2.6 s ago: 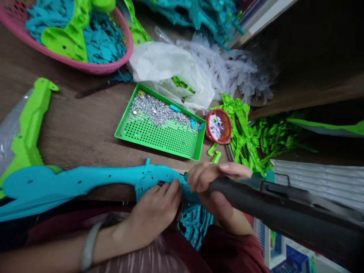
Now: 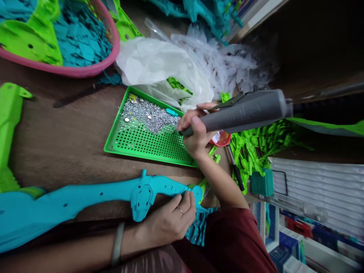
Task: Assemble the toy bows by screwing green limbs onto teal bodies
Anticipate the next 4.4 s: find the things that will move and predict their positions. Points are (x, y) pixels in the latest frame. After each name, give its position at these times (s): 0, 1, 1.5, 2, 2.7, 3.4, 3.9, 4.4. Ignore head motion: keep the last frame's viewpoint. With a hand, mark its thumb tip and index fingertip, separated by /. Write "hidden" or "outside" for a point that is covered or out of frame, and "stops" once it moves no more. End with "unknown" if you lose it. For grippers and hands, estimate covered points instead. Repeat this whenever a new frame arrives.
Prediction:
teal toy bow with green limbs: (142, 194) (140, 196) (139, 196) (134, 198) (127, 203) (110, 197) (104, 231) (116, 201)
grey electric screwdriver: (236, 115) (285, 229) (260, 211) (243, 199) (217, 111) (262, 96) (247, 91) (219, 106)
left hand: (190, 216)/(195, 201) (185, 218)/(192, 210) (185, 219)/(184, 219) (178, 231)/(187, 226) (193, 225)/(186, 215) (203, 246)/(194, 242) unknown
right hand: (194, 116)/(200, 108) (210, 227)/(228, 200) unknown

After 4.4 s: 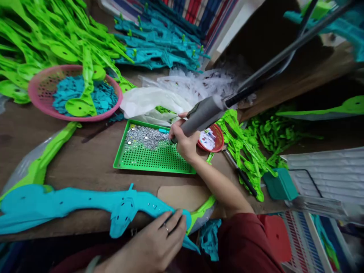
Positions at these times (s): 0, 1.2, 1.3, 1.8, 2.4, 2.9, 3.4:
teal toy bow with green limbs: (123, 209) (132, 204) (133, 200) (134, 202) (136, 202) (136, 202) (141, 202)
grey electric screwdriver: (200, 118) (205, 118) (283, 144) (263, 236) (222, 119) (207, 115) outside
left hand: (179, 247)/(188, 230) (180, 229)/(190, 217) (178, 228)/(190, 218) (181, 231)/(187, 223) (188, 225)/(194, 214) (187, 224)/(194, 213) (184, 223)/(193, 212)
right hand: (173, 122)/(179, 112) (181, 122)/(190, 114) (207, 150)/(215, 136) (203, 212)/(214, 198) (190, 130)/(193, 119) (172, 123)/(177, 115) (231, 238)/(246, 217)

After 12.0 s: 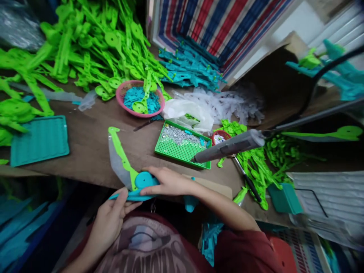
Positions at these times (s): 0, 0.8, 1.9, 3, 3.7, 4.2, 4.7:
teal toy bow with green limbs: (190, 199) (191, 201) (196, 194) (194, 194) (155, 192) (182, 181) hidden
grey electric screwdriver: (230, 147) (230, 147) (226, 142) (214, 127) (193, 165) (207, 142) (215, 129)
left hand: (129, 188)/(136, 189) (136, 199)/(144, 197) (183, 166)/(186, 158) (131, 198)/(132, 203) (138, 191)/(140, 201) (138, 193)/(139, 203) unknown
right hand: (136, 202)/(138, 173) (115, 185)/(122, 179) (229, 153)/(219, 130) (195, 128)/(200, 121) (152, 176)/(159, 156) unknown

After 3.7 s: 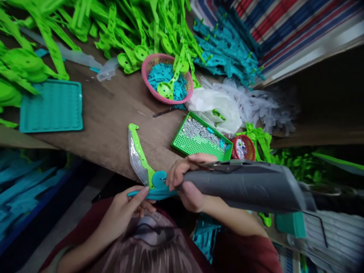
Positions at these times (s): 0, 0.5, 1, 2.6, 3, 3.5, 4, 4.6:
teal toy bow with green limbs: (168, 190) (200, 186) hidden (211, 207) (198, 190) (213, 193) (205, 193) (212, 195)
grey electric screwdriver: (242, 186) (250, 154) (254, 137) (320, 168) (293, 156) stops
small hammer with black grip: (257, 190) (257, 190) (257, 190) (257, 190) (257, 190) (256, 177) (270, 185) (264, 239)

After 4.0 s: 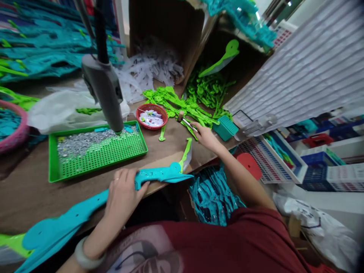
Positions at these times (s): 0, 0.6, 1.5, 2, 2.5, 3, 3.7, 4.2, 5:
teal toy bow with green limbs: (118, 192) (125, 187) (125, 192) (123, 192) (121, 192) (105, 210) (119, 218) (103, 214) (107, 212)
small hammer with black grip: (191, 126) (205, 165) (189, 188) (29, 226) outside (175, 146) (177, 132) stops
left hand: (146, 179)/(140, 172) (146, 185)/(149, 174) (152, 191)/(152, 175) unknown
right hand: (196, 133)/(192, 126) (208, 173)/(204, 158) (194, 203)/(188, 190) (54, 221)/(15, 226) outside (183, 149)/(180, 144) (175, 156)/(173, 148) (169, 197)/(168, 181) (128, 210)/(130, 195)

